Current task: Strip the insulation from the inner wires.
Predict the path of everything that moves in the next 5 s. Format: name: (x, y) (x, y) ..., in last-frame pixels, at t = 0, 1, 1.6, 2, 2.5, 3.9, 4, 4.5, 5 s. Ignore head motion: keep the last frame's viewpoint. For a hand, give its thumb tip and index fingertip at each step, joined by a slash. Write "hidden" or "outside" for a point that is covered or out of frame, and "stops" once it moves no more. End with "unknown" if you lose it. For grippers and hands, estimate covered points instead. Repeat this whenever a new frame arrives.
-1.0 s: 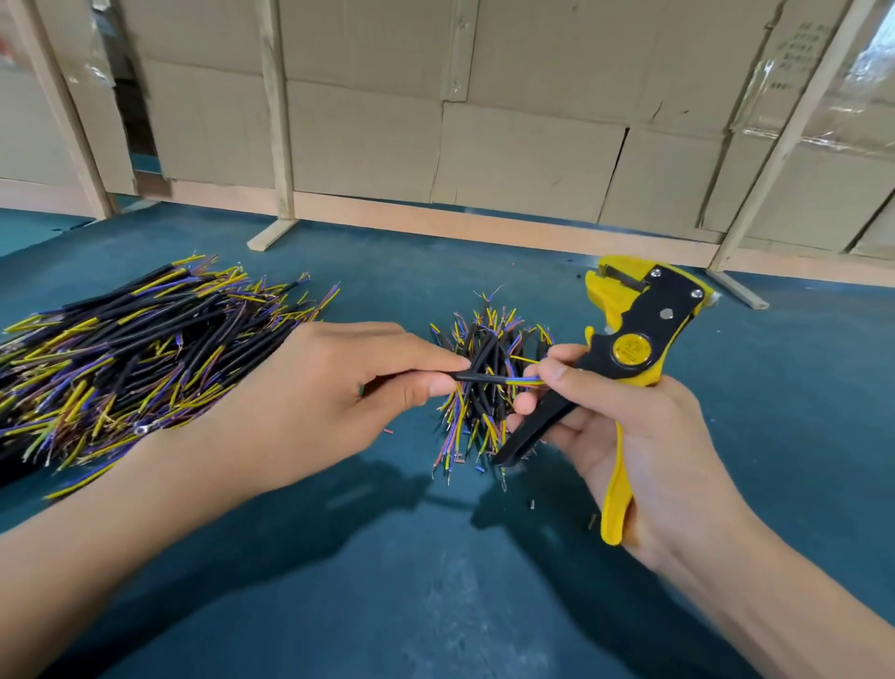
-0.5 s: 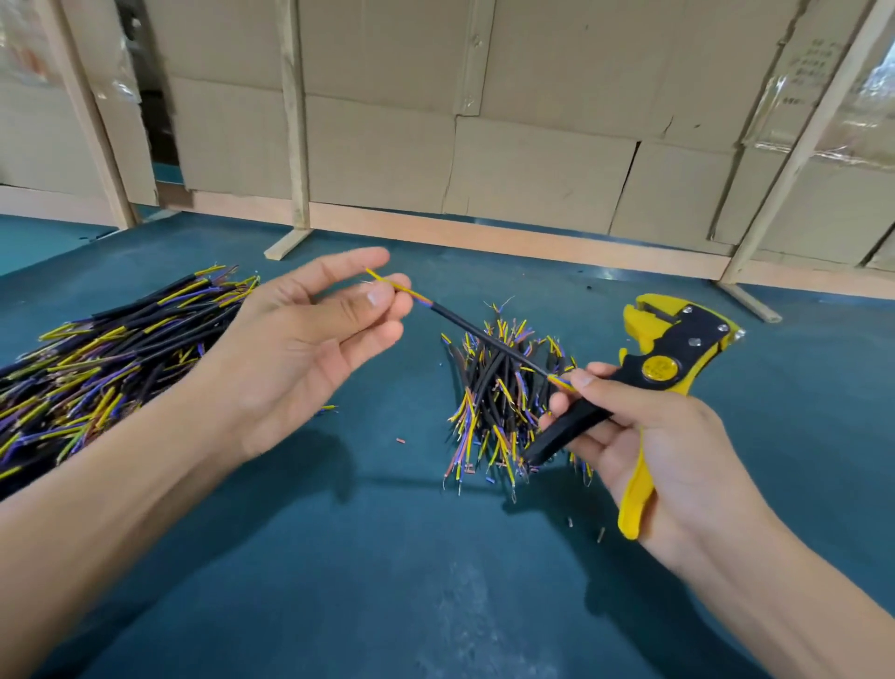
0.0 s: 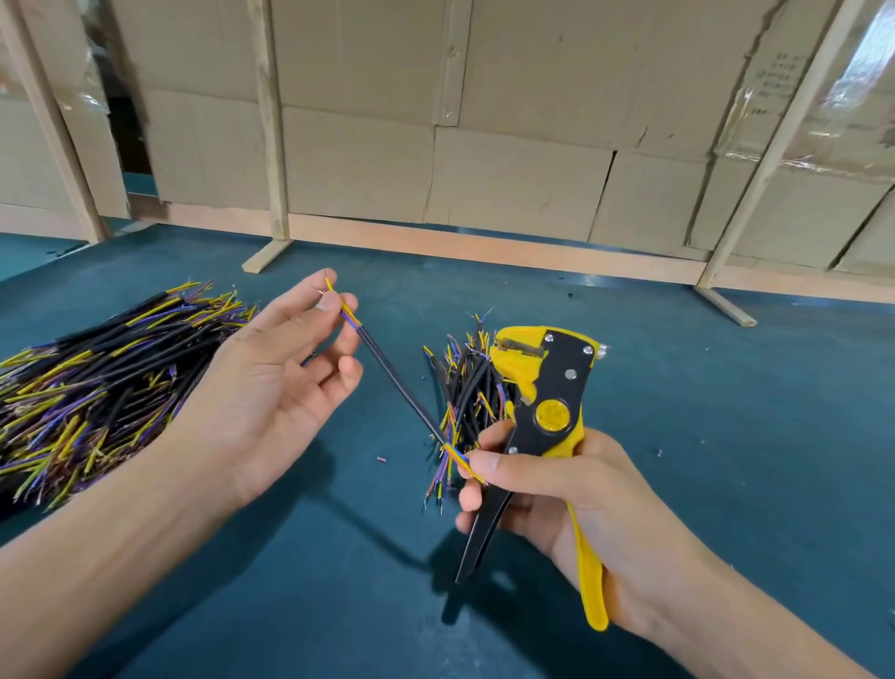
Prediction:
yellow and black wire stripper: (552, 416) (552, 417) (561, 412) (557, 414) (563, 409) (561, 412) (551, 420) (528, 442) (526, 447)
short black cable with colored inner wires: (401, 385) (402, 386) (400, 370) (401, 373) (410, 374) (359, 331) (355, 326) (338, 305) (356, 317)
left hand: (341, 304)/(340, 277) (349, 313)/(349, 297) (466, 422)/(467, 373) (458, 417)/(474, 381) (460, 418)/(482, 399) (421, 375)/(442, 394) (418, 369)/(443, 388) (413, 349)/(435, 357) (421, 365)/(441, 363)
right hand: (464, 477)/(468, 452) (466, 475)/(466, 447) (472, 462)/(472, 433) (470, 463)/(470, 440) (480, 444)/(477, 436) (483, 451)/(481, 438) (475, 462)/(470, 450) (459, 501)/(445, 491) (455, 500)/(461, 507)

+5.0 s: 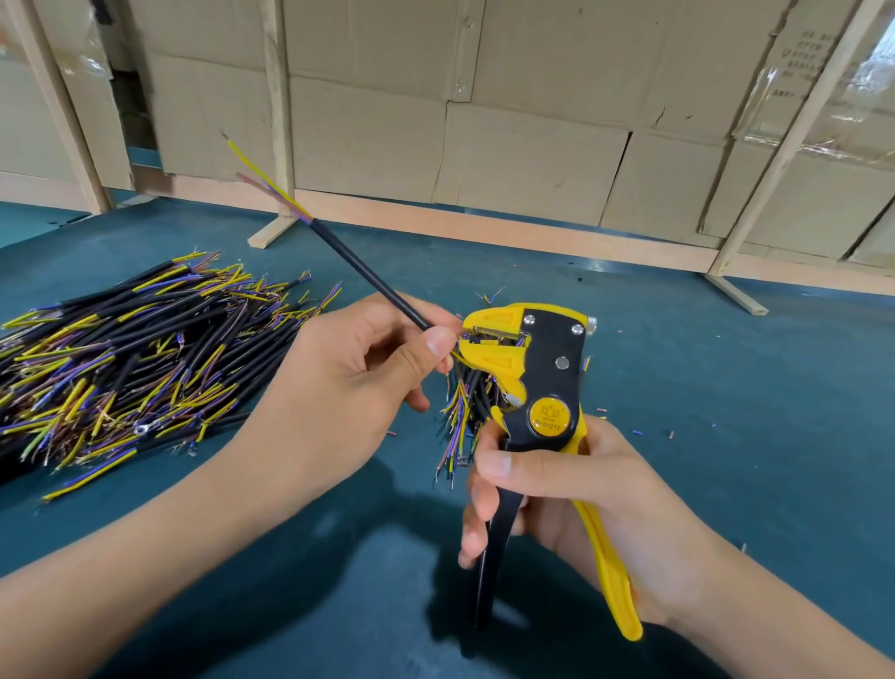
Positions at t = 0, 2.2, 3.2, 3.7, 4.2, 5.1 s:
yellow and black wire stripper: (548, 417) hidden hidden hidden hidden (526, 432)
short black cable with colored inner wires: (375, 280) hidden hidden hidden hidden (325, 223)

